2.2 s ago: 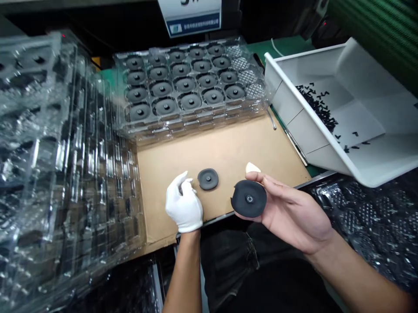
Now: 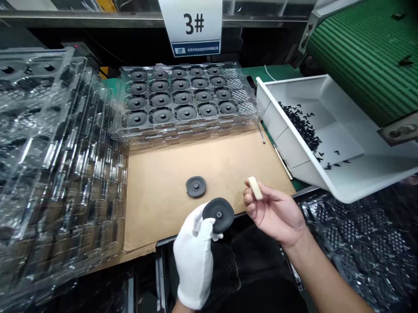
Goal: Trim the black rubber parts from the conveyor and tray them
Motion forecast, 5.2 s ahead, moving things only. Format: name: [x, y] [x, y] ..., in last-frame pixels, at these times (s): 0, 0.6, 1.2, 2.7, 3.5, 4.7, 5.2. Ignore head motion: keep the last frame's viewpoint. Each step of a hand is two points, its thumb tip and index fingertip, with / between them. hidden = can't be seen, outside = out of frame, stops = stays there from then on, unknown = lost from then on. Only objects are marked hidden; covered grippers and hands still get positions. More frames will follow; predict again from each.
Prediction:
black oval rubber part: [218, 214] [229, 218] [232, 225] [201, 174] [216, 175] [223, 178] [227, 197]
cream wedge-shaped sponge: [255, 188] [263, 199] [252, 214] [245, 186] hidden hidden [232, 174]
left hand: [210, 214]/[210, 207] [218, 218]/[222, 214] [221, 224]/[223, 216] [189, 180]/[196, 177] [211, 183]/[217, 176] [182, 195]/[186, 183] [196, 201]/[194, 174]
right hand: [256, 185]/[249, 182] [258, 206]/[257, 196] [249, 220]/[243, 211] [240, 192]/[239, 186] [212, 199]/[223, 162] [222, 195]/[227, 170] [227, 207]/[230, 189]

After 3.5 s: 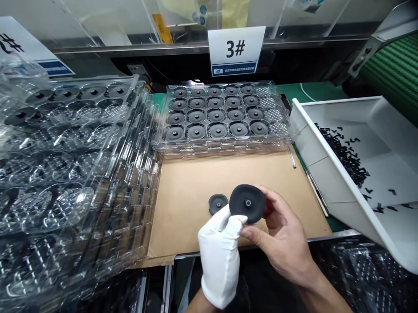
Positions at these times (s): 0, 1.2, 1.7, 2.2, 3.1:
black oval rubber part: [248, 203] [253, 205] [251, 221] [253, 216] [256, 216]
left hand: [243, 211]/[248, 204] [210, 215]/[214, 202] [218, 218]/[218, 190] [222, 209]/[204, 190] [228, 212]/[205, 192]
right hand: [242, 230]/[256, 190] [251, 224]/[257, 195] [251, 234]/[255, 212] [249, 231]/[256, 208] [253, 230]/[260, 207]

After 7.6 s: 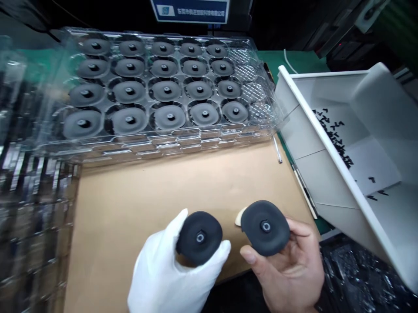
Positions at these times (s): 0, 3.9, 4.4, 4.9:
black oval rubber part: [200, 237] hidden hidden [203, 204]
right hand: [244, 249]/[276, 225] outside unknown

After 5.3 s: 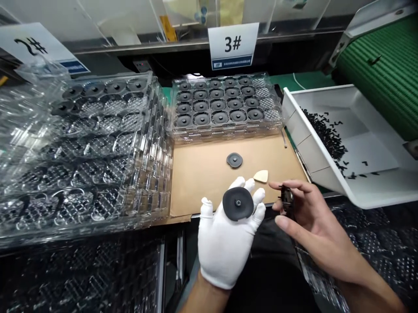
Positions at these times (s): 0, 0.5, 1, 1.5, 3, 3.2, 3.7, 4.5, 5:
cream wedge-shaped sponge: [261, 177] [261, 177] [261, 177] [261, 177] [258, 175] [261, 178] [252, 200] [261, 198] [263, 211]
black oval rubber part: [238, 203] [249, 213] [251, 214] [221, 183] [219, 173] stops
black oval rubber part: [286, 200] [289, 209] [287, 208] [278, 189] [233, 183] [231, 181] [235, 185] [241, 192] [242, 197]
left hand: [207, 196]/[239, 179] [217, 200]/[254, 188] [221, 201]/[257, 191] [216, 177]/[222, 176] [227, 187]/[235, 189] [227, 186]/[232, 185] [235, 194]/[240, 195] [238, 201]/[243, 202] [239, 204]/[242, 200]
right hand: [278, 218]/[281, 186] [282, 222]/[283, 196] [284, 214]/[285, 199] [297, 189]/[280, 182] [258, 177]/[261, 169] [259, 179]/[264, 175] [254, 206]/[248, 196] [263, 202]/[257, 197] [265, 215]/[260, 209]

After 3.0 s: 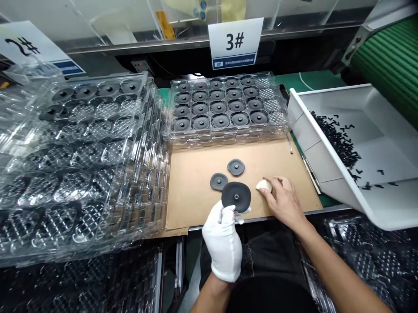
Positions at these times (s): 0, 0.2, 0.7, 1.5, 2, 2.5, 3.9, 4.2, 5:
cream wedge-shaped sponge: [263, 185] [267, 189] [259, 223] [269, 221] [270, 236] [287, 211] [274, 234] [278, 232] [266, 234]
black oval rubber part: [236, 197] [233, 195] [238, 201] [245, 208] [246, 214] [252, 221] [262, 240] [252, 221] [247, 209]
left hand: [229, 202]/[237, 203] [229, 201]/[234, 199] [237, 211]/[243, 212] [241, 218]/[247, 219] [242, 223]/[245, 218] [243, 227]/[246, 219] [246, 227]/[257, 225] [238, 221]/[248, 213] [244, 219]/[247, 215]
right hand: [263, 188]/[267, 178] [264, 190]/[269, 185] [259, 228]/[254, 218] [270, 224]/[264, 217] [273, 238]/[267, 232] [282, 218]/[279, 209] [285, 232]/[268, 230] [280, 234]/[273, 228] [265, 234]/[258, 227]

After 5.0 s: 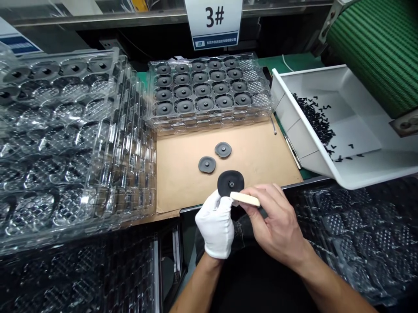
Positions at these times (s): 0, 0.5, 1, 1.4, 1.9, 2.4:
cream wedge-shaped sponge: [245, 199] [249, 198] [241, 193] [247, 195] [257, 190] [263, 174]
black oval rubber part: [231, 184] [229, 185] [237, 202] [235, 191] [237, 191] [211, 197]
left hand: [228, 193]/[231, 190] [227, 194]/[230, 190] [234, 204]/[240, 197] [232, 200]/[237, 197] [233, 199]/[239, 194] [219, 192]/[223, 196]
right hand: [246, 201]/[239, 196] [251, 201]/[246, 194] [248, 193]/[239, 188] [248, 198]/[241, 192] [257, 196]/[252, 189] [260, 177]/[259, 173]

